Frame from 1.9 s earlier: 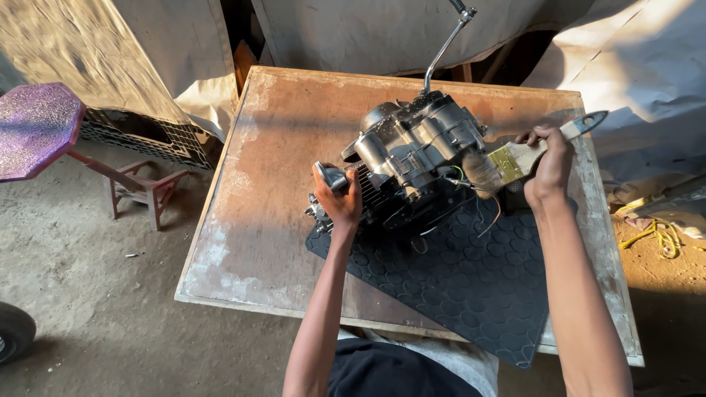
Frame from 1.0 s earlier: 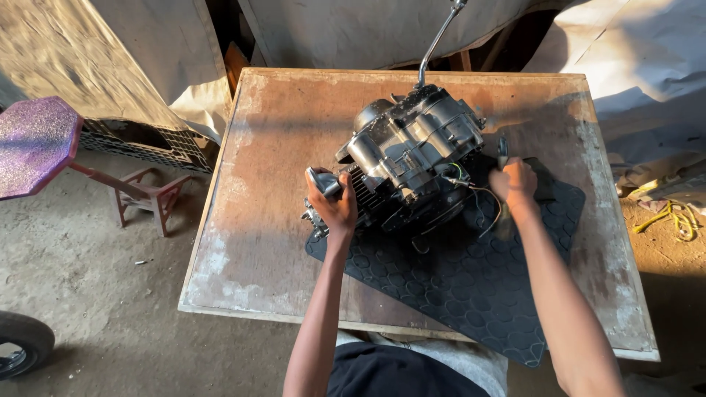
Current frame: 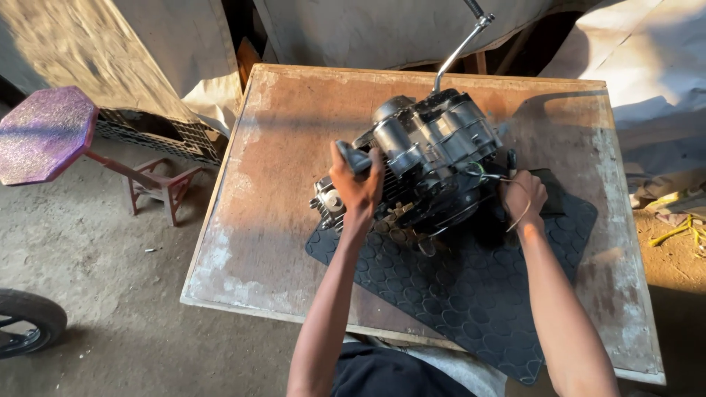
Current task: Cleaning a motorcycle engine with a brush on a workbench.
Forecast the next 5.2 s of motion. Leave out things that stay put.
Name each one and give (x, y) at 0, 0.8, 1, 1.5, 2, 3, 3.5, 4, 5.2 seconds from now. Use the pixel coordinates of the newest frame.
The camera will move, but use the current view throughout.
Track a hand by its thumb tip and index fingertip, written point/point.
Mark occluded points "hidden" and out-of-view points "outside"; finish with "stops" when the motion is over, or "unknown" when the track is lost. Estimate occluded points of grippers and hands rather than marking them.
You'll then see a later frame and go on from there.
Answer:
motorcycle engine: (417, 165) (412, 166) (414, 163) (410, 152) (412, 151) (410, 154) (411, 159) (406, 157) (405, 155)
paintbrush with pale handle: (512, 176) (510, 171) (508, 176) (490, 196) (522, 198) (506, 169) (539, 141) (525, 165) (506, 181)
left hand: (381, 148)/(359, 147) (355, 155)/(343, 158) (356, 144)/(342, 145) (337, 124)/(331, 128) (338, 123)/(332, 128) (385, 142)/(360, 118) (398, 146)/(406, 148) stops
right hand: (508, 181)/(514, 187) (507, 172)/(512, 181) (495, 183)/(511, 189) (487, 204)/(494, 210) (529, 184)/(522, 187) (483, 163)/(488, 144) (517, 125)/(523, 110) (499, 164)/(501, 147) (478, 160)/(485, 145)

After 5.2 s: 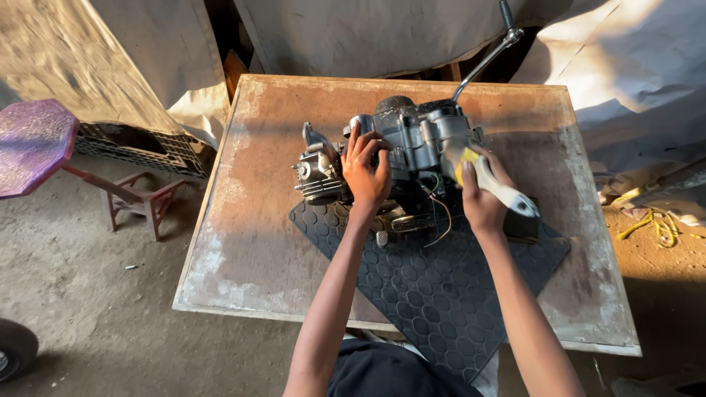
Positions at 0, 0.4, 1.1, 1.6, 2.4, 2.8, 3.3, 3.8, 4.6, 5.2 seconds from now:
paintbrush with pale handle: (489, 182) (511, 207) (497, 209) (509, 192) (509, 189) (517, 181) (511, 184) stops
right hand: (463, 164)/(468, 149) (487, 189)/(494, 175) (475, 202)/(480, 187) (472, 196)/(472, 183) (485, 182)/(487, 182) (508, 166)/(501, 172) (494, 174)/(494, 176) (494, 174)/(493, 178) (493, 171)/(488, 175) (494, 172)/(489, 172)

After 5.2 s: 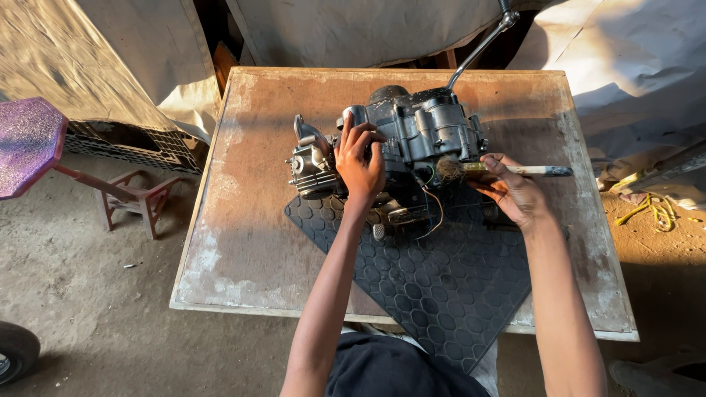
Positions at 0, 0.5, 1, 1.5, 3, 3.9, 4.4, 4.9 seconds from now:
paintbrush with pale handle: (504, 170) (503, 172) (501, 173) (491, 178) (501, 170) (501, 176) (504, 177) (509, 171)
right hand: (489, 161)/(484, 160) (485, 162)/(482, 163) (484, 163)/(479, 164) (474, 167)/(470, 167) (482, 162)/(481, 164) (489, 163)/(484, 169) (474, 173)/(479, 172) (474, 170)/(486, 165)

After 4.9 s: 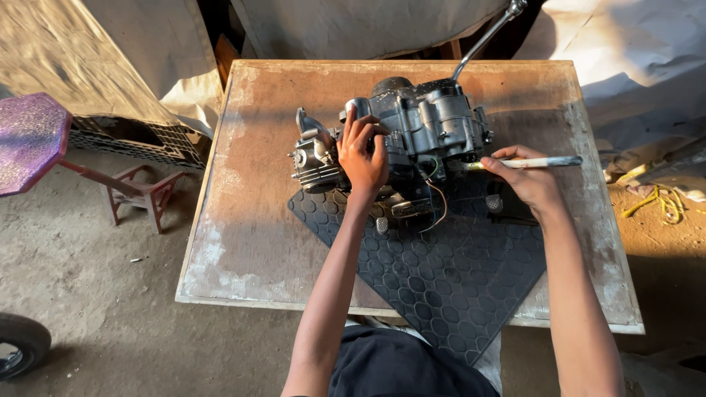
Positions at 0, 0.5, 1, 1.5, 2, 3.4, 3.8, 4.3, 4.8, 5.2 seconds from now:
paintbrush with pale handle: (513, 164) (540, 146) (537, 149) (542, 145) (525, 182) (517, 131) (533, 159) (480, 129) (503, 185) (478, 119)
right hand: (477, 164)/(490, 159) (518, 134)/(525, 139) (521, 135)/(524, 144) (536, 127)/(527, 138) (514, 167)/(518, 174) (503, 122)/(506, 125) (514, 149)/(517, 150) (457, 119)/(468, 117) (479, 177)/(485, 174) (453, 108)/(454, 100)

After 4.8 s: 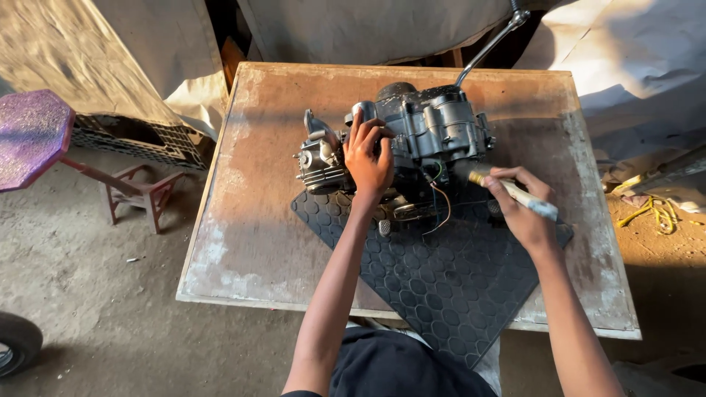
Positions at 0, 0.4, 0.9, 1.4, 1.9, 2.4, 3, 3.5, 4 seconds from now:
paintbrush with pale handle: (506, 189) (483, 124) (472, 172) (487, 204) (493, 151) (454, 166) (517, 184) (491, 168) (523, 185)
right hand: (482, 180)/(488, 178) (460, 112)/(460, 104) (455, 158)/(452, 142) (466, 192)/(462, 180) (451, 147)/(457, 131) (439, 172)/(435, 154) (496, 189)/(494, 174) (462, 167)/(461, 154) (490, 183)/(494, 174)

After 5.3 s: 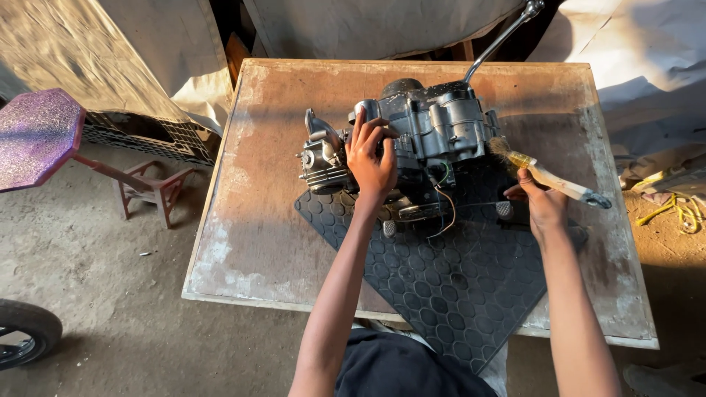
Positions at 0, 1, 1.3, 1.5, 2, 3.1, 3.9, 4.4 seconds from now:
paintbrush with pale handle: (544, 176) (545, 174) (545, 190) (564, 176) (546, 191) (488, 220) (481, 212) (474, 227)
right hand: (522, 170)/(531, 162) (513, 171)/(531, 159) (517, 183)/(534, 176) (540, 169)/(554, 162) (519, 191)/(545, 178) (477, 202)/(482, 180) (475, 198)/(477, 166) (476, 209)/(466, 194)

